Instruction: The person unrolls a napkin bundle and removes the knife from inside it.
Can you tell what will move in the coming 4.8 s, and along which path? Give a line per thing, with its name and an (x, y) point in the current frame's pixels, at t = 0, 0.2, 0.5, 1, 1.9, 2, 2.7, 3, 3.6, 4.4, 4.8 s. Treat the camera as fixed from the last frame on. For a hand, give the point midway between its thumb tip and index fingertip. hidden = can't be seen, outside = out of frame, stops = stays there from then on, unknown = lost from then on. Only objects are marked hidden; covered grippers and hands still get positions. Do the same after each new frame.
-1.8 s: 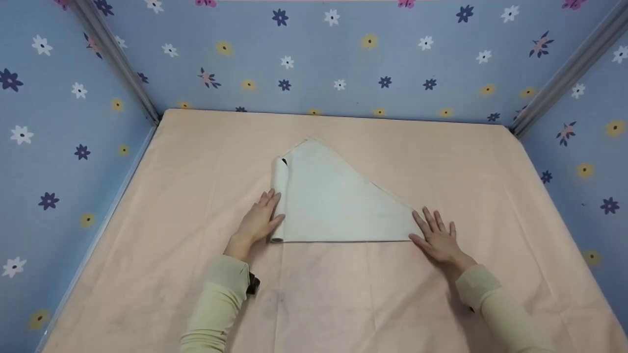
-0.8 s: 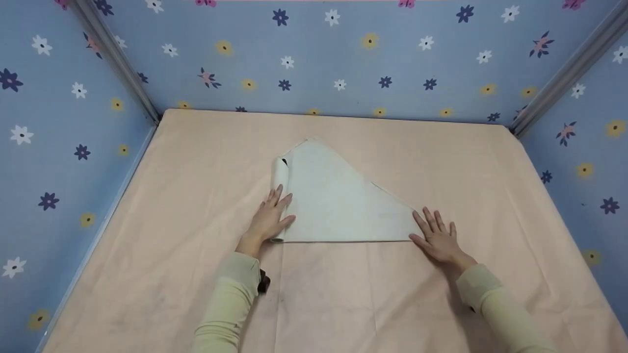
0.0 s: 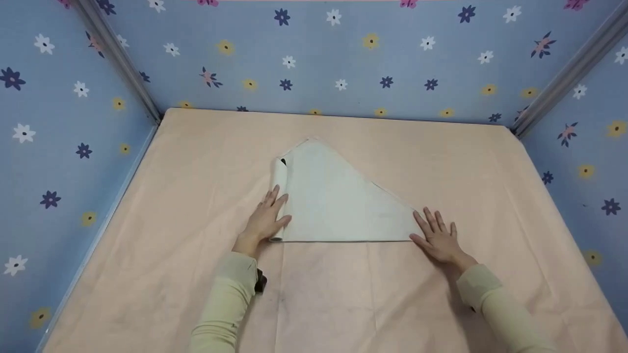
black knife: hidden hidden (283, 161) (281, 162) (277, 162) (277, 162) (275, 164) (273, 164) stops

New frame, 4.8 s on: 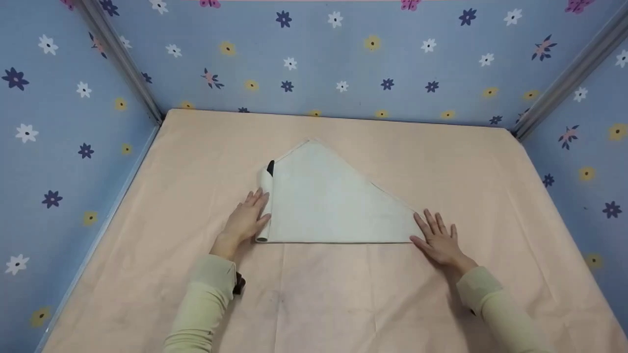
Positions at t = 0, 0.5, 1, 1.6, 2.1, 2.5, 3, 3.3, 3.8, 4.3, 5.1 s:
black knife: (271, 168) (271, 167) (270, 168) (270, 169) (269, 169) (269, 169) (267, 170) (267, 170) (266, 170) (264, 171) (260, 176)

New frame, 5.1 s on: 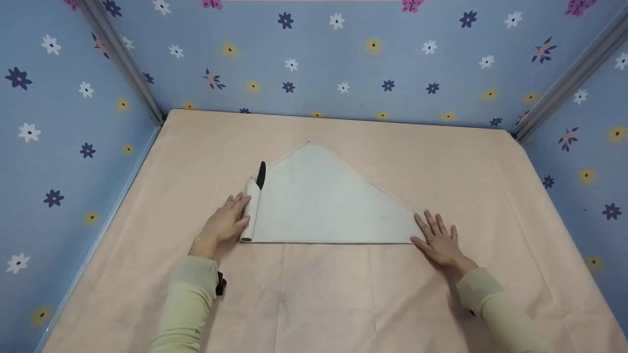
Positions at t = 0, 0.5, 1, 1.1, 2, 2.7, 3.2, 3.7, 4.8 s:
left hand: (242, 202) (242, 202) (248, 201) (250, 201) (258, 200) (255, 200) (251, 200) (248, 199) (242, 199)

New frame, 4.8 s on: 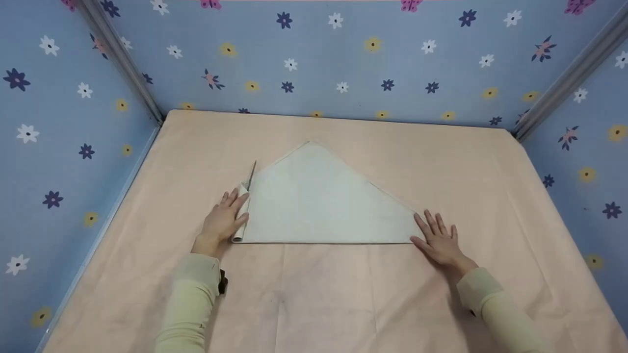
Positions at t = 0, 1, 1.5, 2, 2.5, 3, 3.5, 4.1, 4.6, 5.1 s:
black knife: (251, 177) (248, 178) (243, 180) (242, 180) (242, 180) (242, 180) (240, 181) (239, 181) stops
left hand: (241, 199) (235, 199) (229, 199) (228, 199) (236, 200) (239, 201) (239, 201) (235, 202) (232, 202) (228, 201)

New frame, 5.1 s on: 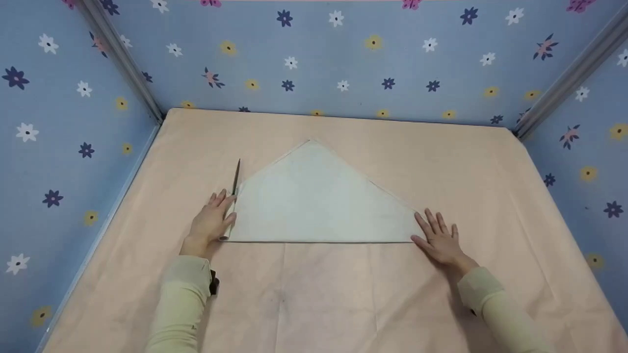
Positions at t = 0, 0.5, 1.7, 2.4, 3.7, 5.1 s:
black knife: (235, 180) (233, 180) (229, 182) (229, 182) (226, 183) (222, 184)
left hand: (229, 200) (225, 200) (219, 201) (226, 202) (220, 203) (213, 202)

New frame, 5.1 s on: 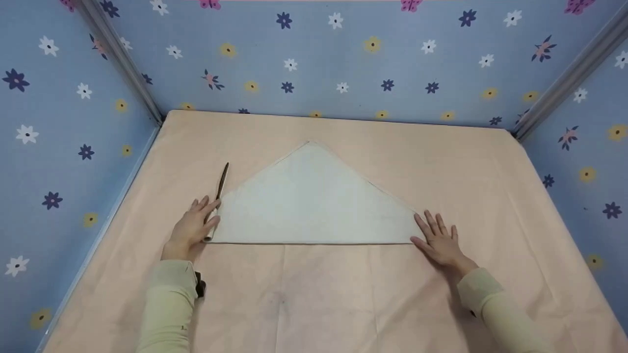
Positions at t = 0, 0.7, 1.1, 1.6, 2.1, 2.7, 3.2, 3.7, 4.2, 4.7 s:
black knife: (222, 185) (217, 186) (217, 186) (217, 186) (217, 187) (213, 187) (212, 187) (211, 187) (207, 188) (203, 190)
left hand: (213, 204) (205, 204) (207, 205) (211, 208) (211, 209) (207, 209) (204, 209) (201, 209) (196, 209) (189, 211)

